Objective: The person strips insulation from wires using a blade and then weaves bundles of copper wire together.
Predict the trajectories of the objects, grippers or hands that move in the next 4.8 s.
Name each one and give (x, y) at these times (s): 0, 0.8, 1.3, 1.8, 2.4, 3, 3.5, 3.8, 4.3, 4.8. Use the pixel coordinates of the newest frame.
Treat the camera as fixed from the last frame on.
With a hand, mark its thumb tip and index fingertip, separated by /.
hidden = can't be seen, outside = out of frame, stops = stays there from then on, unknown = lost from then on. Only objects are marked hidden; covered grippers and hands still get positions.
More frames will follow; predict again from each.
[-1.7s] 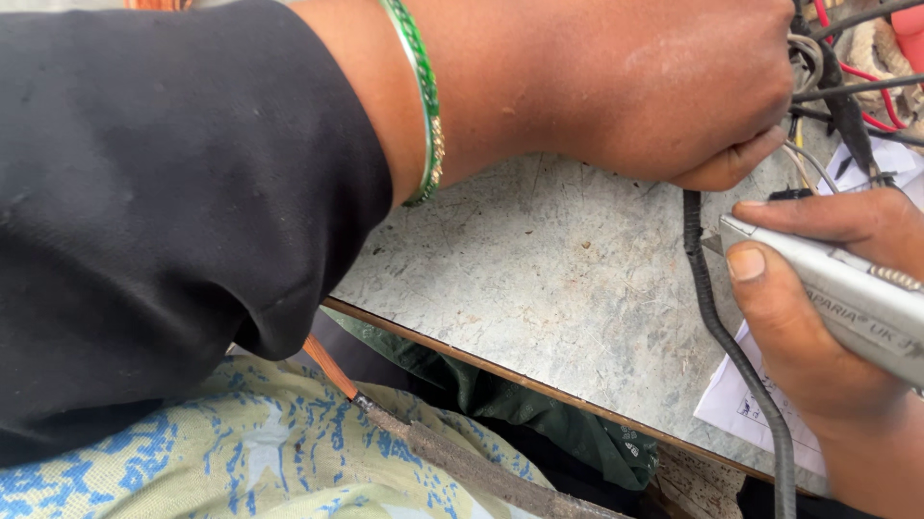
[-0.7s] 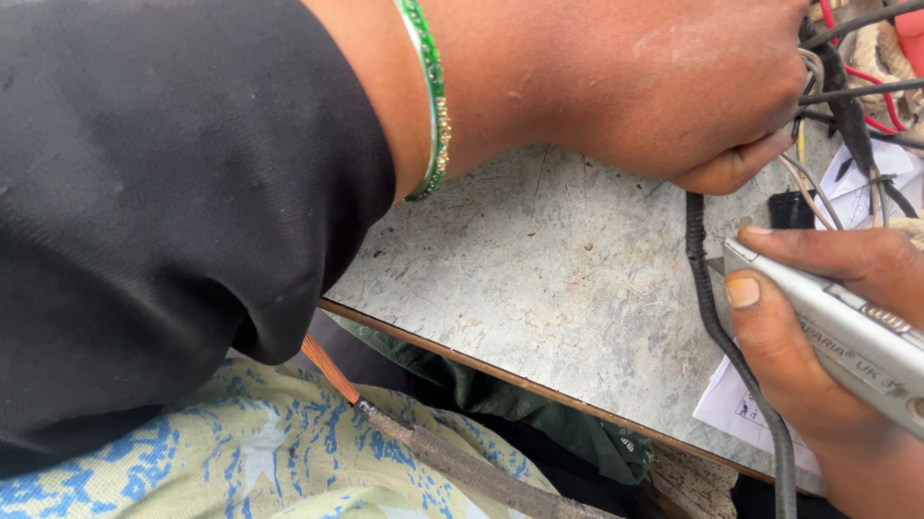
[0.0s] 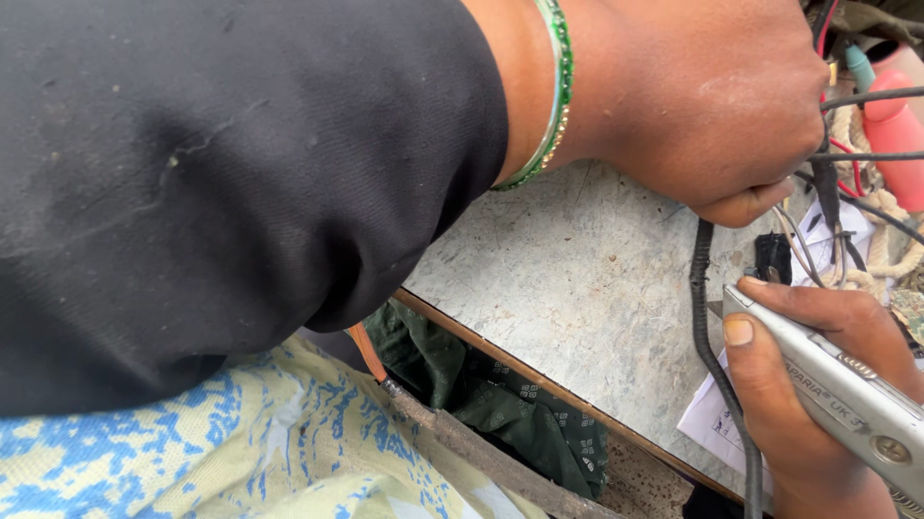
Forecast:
silver utility knife: (866, 418) (878, 417) (860, 367) (882, 360) (871, 367) (873, 394) (902, 408) (912, 412) (913, 391) (915, 436)
partly stripped black copper cable loop: (702, 343) (702, 324) (682, 281) (688, 282) (679, 277) (685, 279) (703, 288) (709, 284) (693, 291) (691, 296)
left hand: (765, 165)/(699, 136) (768, 147)/(707, 121) (761, 100)/(728, 92) (715, 219)/(705, 150) (698, 210)/(729, 147) (700, 200)/(704, 147) (812, 191)/(790, 162) (768, 194)/(731, 175) (753, 259)/(709, 189) (719, 225)/(689, 190)
right hand: (741, 314)/(770, 303) (750, 331)/(769, 307) (724, 279)/(741, 269) (728, 278)/(754, 266) (721, 276)/(754, 266) (728, 300)/(759, 283) (754, 311)/(791, 293) (755, 308)/(802, 287) (746, 299)/(770, 286) (736, 354)/(752, 334)

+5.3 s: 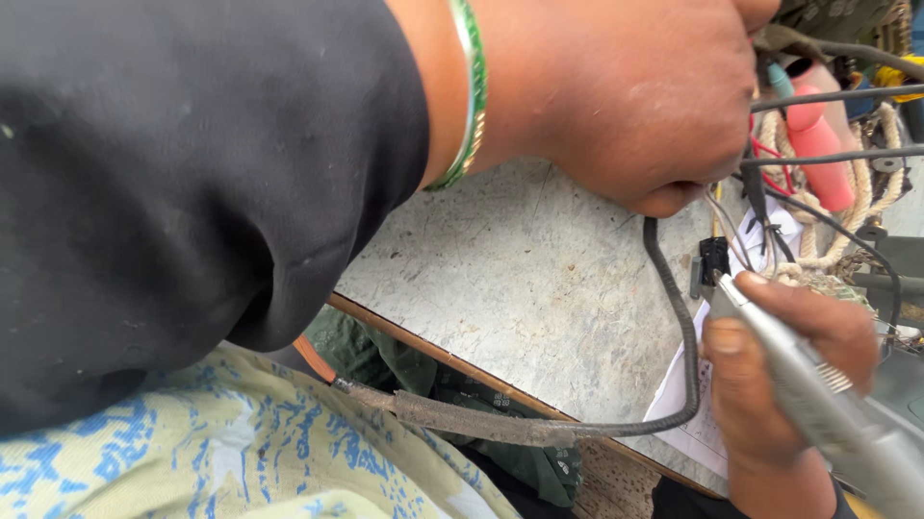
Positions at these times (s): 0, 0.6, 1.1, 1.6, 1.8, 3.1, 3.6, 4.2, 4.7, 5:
silver utility knife: (837, 418) (812, 361) (808, 362) (801, 378) (799, 382) (803, 416) (794, 430) (778, 427) (774, 422) (804, 393)
partly stripped black copper cable loop: (661, 267) (640, 289) (641, 293) (630, 292) (629, 292) (630, 300) (635, 305) (635, 297) (647, 265) (645, 258)
left hand: (677, 191)/(650, 139) (650, 211)/(600, 172) (653, 215)/(607, 169) (646, 209)/(600, 169) (649, 210)/(607, 170) (647, 216)/(610, 167) (651, 214)/(618, 153) (648, 208)/(610, 156) (650, 170)/(633, 137) (658, 165)/(652, 136)
right hand: (722, 321)/(763, 307) (675, 288)/(699, 258) (675, 291)/(696, 259) (666, 291)/(693, 268) (664, 295)/(691, 276) (677, 337)/(702, 310) (680, 357)/(692, 328) (679, 369)/(691, 340) (670, 336)/(707, 301) (683, 316)/(712, 285)

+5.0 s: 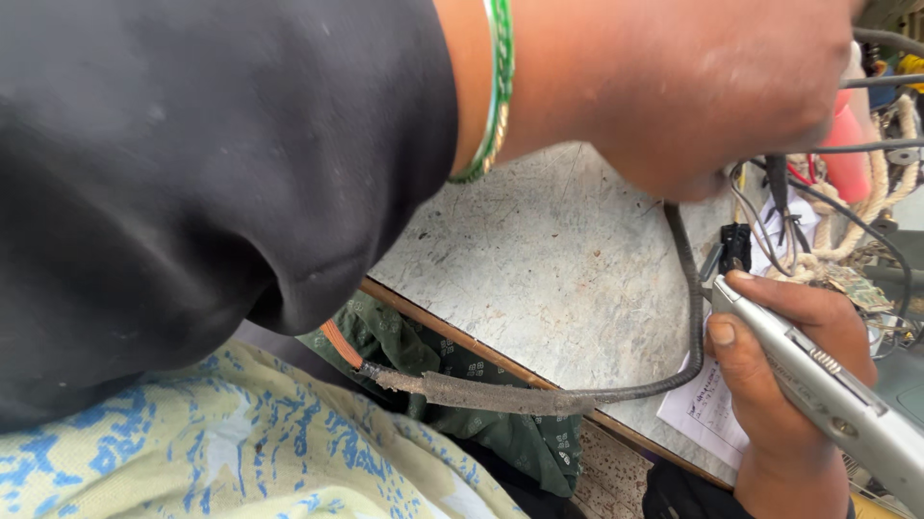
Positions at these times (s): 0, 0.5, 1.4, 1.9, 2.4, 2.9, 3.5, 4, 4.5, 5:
silver utility knife: (845, 411) (850, 422) (838, 404) (866, 401) (874, 400) (875, 392) (855, 422) (853, 445) (851, 461) (899, 441)
partly stripped black copper cable loop: (687, 259) (710, 274) (691, 281) (694, 288) (701, 296) (696, 293) (695, 308) (696, 311) (732, 247) (775, 267)
left hand: (713, 162)/(711, 130) (693, 197)/(688, 195) (672, 214)/(696, 208) (681, 209)/(694, 220) (680, 224)/(701, 226) (678, 248)/(736, 231) (675, 256)/(723, 237) (662, 255)/(715, 228) (721, 167)/(771, 131) (738, 201)/(794, 150)
right hand: (720, 321)/(753, 291) (744, 325)/(784, 299) (721, 316)/(765, 296) (745, 308)/(769, 283) (747, 308)/(771, 285) (740, 301)/(766, 290) (731, 324)/(759, 306) (729, 338)/(758, 327) (724, 378)/(742, 368) (804, 341)/(824, 319)

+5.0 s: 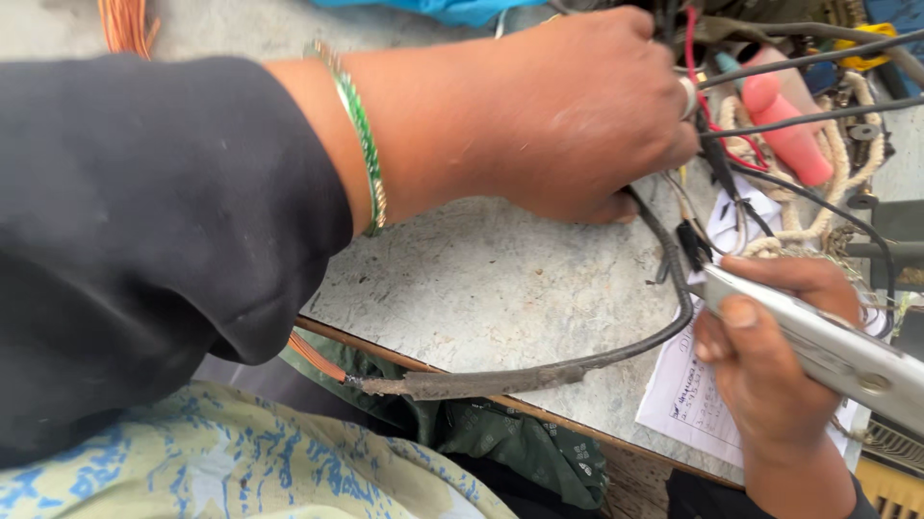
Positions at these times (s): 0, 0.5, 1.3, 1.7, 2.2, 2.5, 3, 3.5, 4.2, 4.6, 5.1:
silver utility knife: (863, 368) (824, 336) (783, 291) (759, 305) (739, 265) (733, 248) (759, 293) (753, 306) (764, 287) (752, 274) (742, 256)
partly stripped black copper cable loop: (670, 252) (664, 236) (614, 231) (601, 236) (593, 248) (589, 241) (586, 244) (587, 246) (602, 249) stops
left hand: (614, 210)/(632, 154) (610, 181)/(625, 158) (496, 174)/(581, 177) (508, 191)/(569, 193) (524, 219)/(564, 217) (541, 210)/(553, 203) (531, 212)/(538, 193) (542, 214)/(550, 189) (553, 210)/(578, 208) (558, 208)/(572, 204) (558, 207)/(566, 195)
right hand: (738, 303)/(751, 273) (689, 267)/(693, 233) (657, 225)/(664, 190) (636, 246)/(647, 211) (613, 228)/(618, 209) (605, 223)/(610, 203) (617, 240)/(624, 211) (627, 237)/(641, 213) (629, 225)/(632, 207) (617, 220)/(623, 200) (614, 218)/(618, 204)

